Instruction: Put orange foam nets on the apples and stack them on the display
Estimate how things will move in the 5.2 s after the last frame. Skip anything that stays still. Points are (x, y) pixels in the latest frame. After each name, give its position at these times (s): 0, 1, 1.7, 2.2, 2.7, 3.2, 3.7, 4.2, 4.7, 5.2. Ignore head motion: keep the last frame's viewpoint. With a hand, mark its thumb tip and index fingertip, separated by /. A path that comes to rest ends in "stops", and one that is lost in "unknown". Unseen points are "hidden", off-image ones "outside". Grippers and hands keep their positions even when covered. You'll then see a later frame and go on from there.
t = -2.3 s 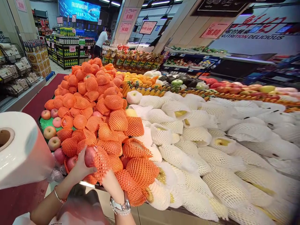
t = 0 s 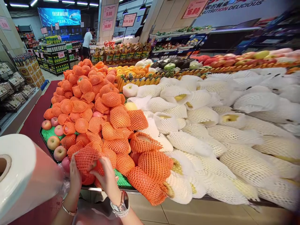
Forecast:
red apple with a yellowish top: (86, 160) (86, 162) (82, 158) (89, 160) (87, 140) (83, 144) stops
orange foam net: (87, 159) (86, 157) (81, 153) (86, 158) (86, 139) (82, 145) stops
pinkish-red apple: (97, 115) (97, 115) (97, 115) (97, 115) (97, 115) (95, 113) (92, 111) (91, 110) (90, 112) (88, 123)
left hand: (76, 157)/(80, 150) (80, 159)/(78, 153) (75, 154)/(76, 154) (84, 161)/(76, 152) (85, 137)/(79, 132) (93, 168)/(91, 154) (88, 169)/(88, 158) (84, 164)/(86, 156) (83, 164)/(86, 158) (87, 171)/(91, 166)
right hand: (92, 168)/(92, 160) (98, 164)/(92, 159) (90, 171)/(84, 169) (90, 168)/(98, 151) (106, 162)/(102, 154) (84, 113)/(86, 112) (83, 109)/(85, 110) (90, 108)/(92, 108) (89, 106)/(90, 113) (88, 125)/(91, 116)

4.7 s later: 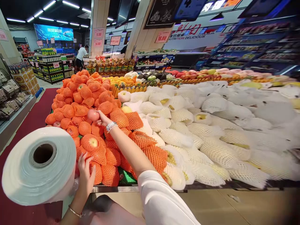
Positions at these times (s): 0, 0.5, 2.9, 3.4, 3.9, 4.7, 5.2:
pinkish-red apple: (93, 116) (93, 126) (95, 136) stops
left hand: (91, 165)/(94, 159) (96, 171)/(99, 166) (102, 224)/(105, 217) outside/(111, 221) outside outside outside
right hand: (93, 110)/(93, 117) (93, 128)/(95, 119) unknown

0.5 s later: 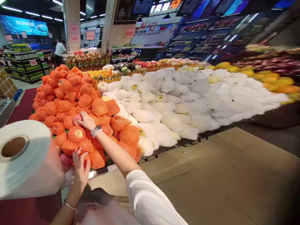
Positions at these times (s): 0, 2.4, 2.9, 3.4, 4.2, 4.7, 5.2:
pinkish-red apple: (77, 119) (80, 128) stops
orange foam net: hidden hidden hidden hidden outside outside (120, 181)
left hand: (86, 159)/(88, 154) (97, 204)/(99, 197) (101, 205)/(104, 199) outside outside outside (117, 201)/(119, 200)

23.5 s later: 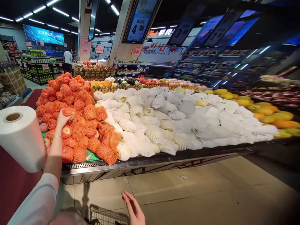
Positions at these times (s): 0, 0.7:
yellowish apple: (69, 114) (79, 136)
orange foam net: (69, 114) (77, 135)
left hand: (73, 117)/(67, 110) (80, 137)/(71, 126)

